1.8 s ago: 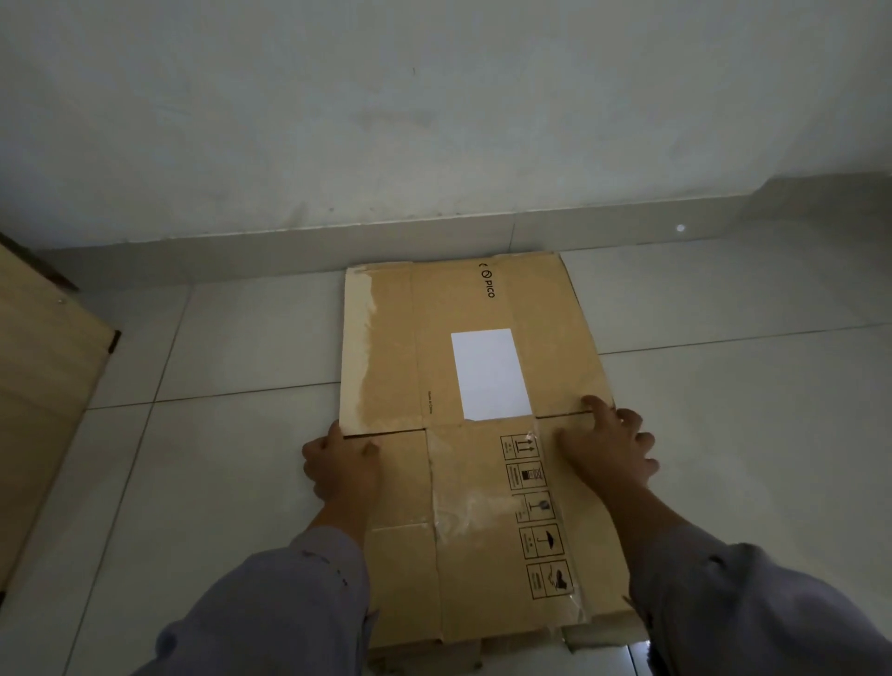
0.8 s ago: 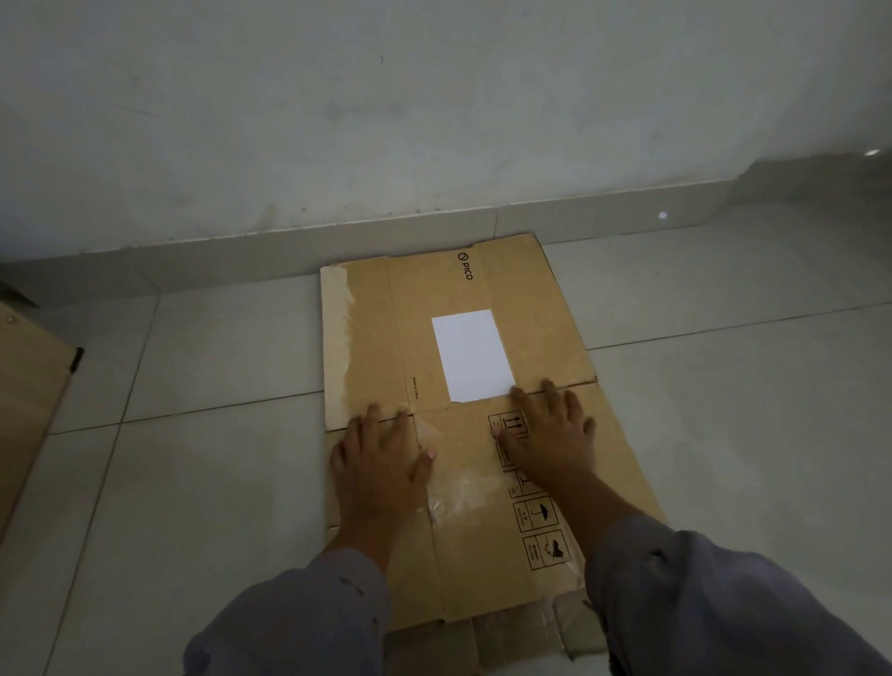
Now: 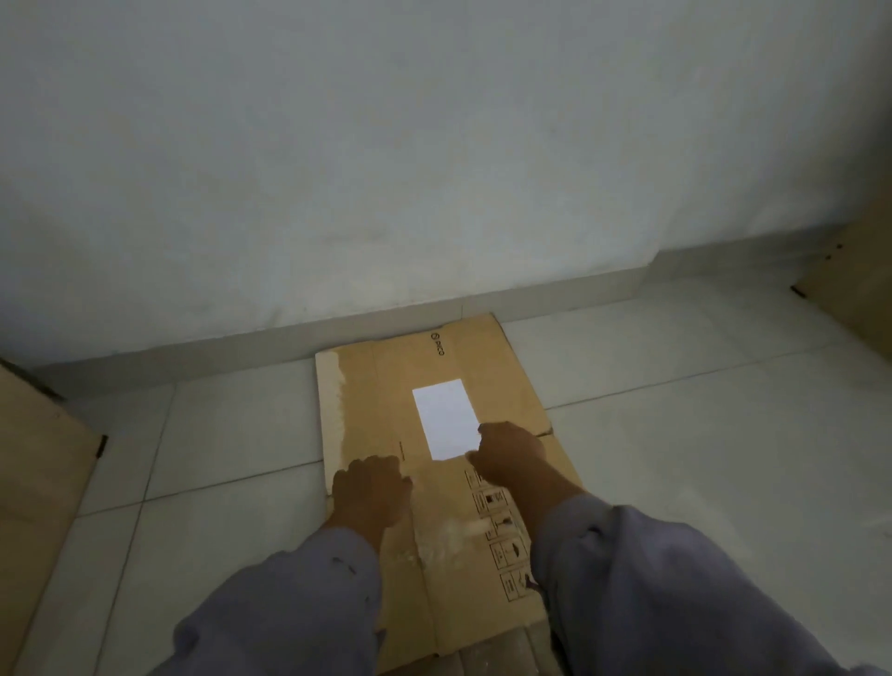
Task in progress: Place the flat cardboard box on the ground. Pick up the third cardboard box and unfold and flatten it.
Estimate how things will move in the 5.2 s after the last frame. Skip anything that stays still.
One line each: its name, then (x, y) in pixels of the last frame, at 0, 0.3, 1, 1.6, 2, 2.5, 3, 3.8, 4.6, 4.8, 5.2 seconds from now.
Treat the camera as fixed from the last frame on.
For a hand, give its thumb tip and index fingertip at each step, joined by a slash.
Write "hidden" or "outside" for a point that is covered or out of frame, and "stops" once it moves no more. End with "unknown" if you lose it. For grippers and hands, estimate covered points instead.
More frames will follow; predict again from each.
left hand: (410, 472)/(396, 457) (387, 285)/(366, 287) outside unknown
right hand: (473, 447)/(483, 437) (447, 262)/(471, 246) outside unknown

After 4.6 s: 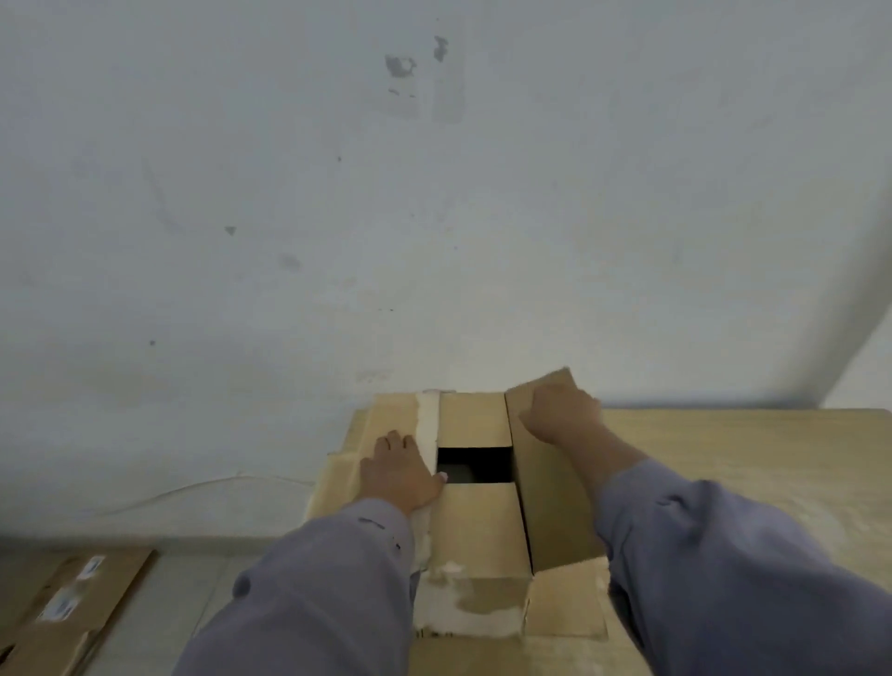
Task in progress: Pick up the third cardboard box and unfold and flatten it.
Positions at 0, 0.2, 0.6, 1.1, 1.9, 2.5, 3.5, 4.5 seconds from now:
cardboard box with a large peeled patch: (471, 502) (470, 502) (429, 503) (434, 501) (470, 493) (491, 503) (561, 394) (504, 543)
left hand: (444, 471)/(404, 435) (439, 466)/(410, 450) (310, 412)/(316, 407) (375, 474)/(325, 461) (414, 448)/(354, 433) (427, 448)/(377, 452) (429, 421)/(420, 451) (430, 611)/(402, 575)
right hand: (531, 411)/(543, 403) (511, 466)/(531, 454) (522, 458)/(524, 452) (484, 438)/(471, 413) (608, 365)/(587, 361) (641, 418)/(630, 398) (621, 521)/(580, 531) (616, 637)/(649, 605)

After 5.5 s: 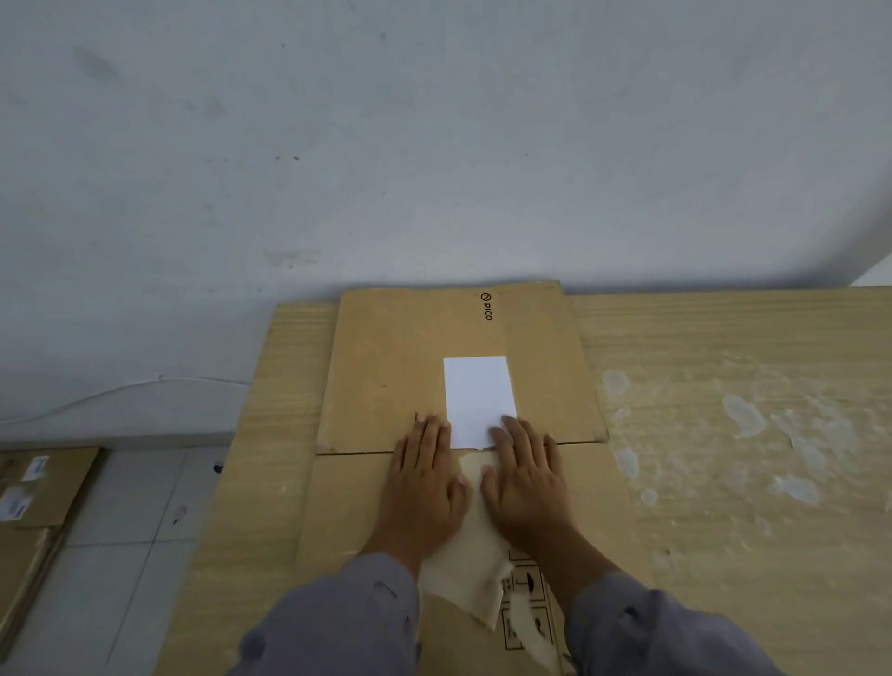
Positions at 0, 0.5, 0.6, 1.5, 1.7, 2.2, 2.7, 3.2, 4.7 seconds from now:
cardboard box with a large peeled patch: (463, 452) (465, 451) (467, 453) (467, 449) (466, 450) (469, 527) (574, 521) outside outside
left hand: (457, 485)/(443, 440) (455, 419)/(441, 391) (452, 393)/(441, 370) (396, 406)/(368, 385) (382, 445)/(350, 427) (313, 489)/(300, 519) (389, 443)/(375, 469) (844, 463)/(778, 481) outside
right hand: (488, 472)/(496, 436) (484, 403)/(500, 393) (478, 377)/(493, 362) (534, 389)/(562, 361) (558, 427)/(585, 409) (593, 485)/(631, 495) (752, 506)/(794, 527) outside outside

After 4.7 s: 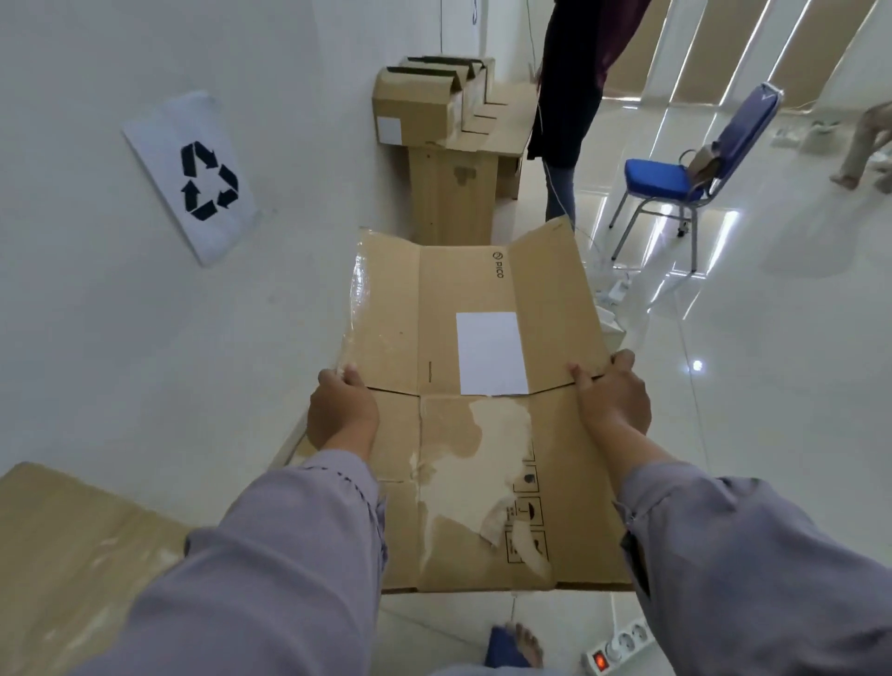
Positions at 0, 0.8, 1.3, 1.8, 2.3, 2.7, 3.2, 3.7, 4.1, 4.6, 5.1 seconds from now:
cardboard box with a large peeled patch: (475, 397) (454, 285) (425, 272) (421, 312) (422, 389) (417, 423) (405, 433) (390, 437) stops
left hand: (346, 365)/(340, 385) (364, 290)/(364, 313) (352, 295)/(358, 317) (372, 354)/(383, 370) (387, 427)/(397, 437) (391, 459)/(394, 469) (388, 474)/(381, 489) (376, 476)/(373, 486) (371, 473)/(360, 488) (388, 446)/(367, 459) (412, 440)/(386, 448)
right hand: (580, 360)/(609, 368) (509, 247)/(527, 249) (454, 229)/(466, 230) (434, 268)/(440, 266) (433, 351)/(437, 347) (425, 385)/(428, 381) (416, 394)/(412, 385) (404, 400)/(398, 390) (412, 398)/(408, 392) (402, 410)/(395, 398) (410, 429)/(400, 419)

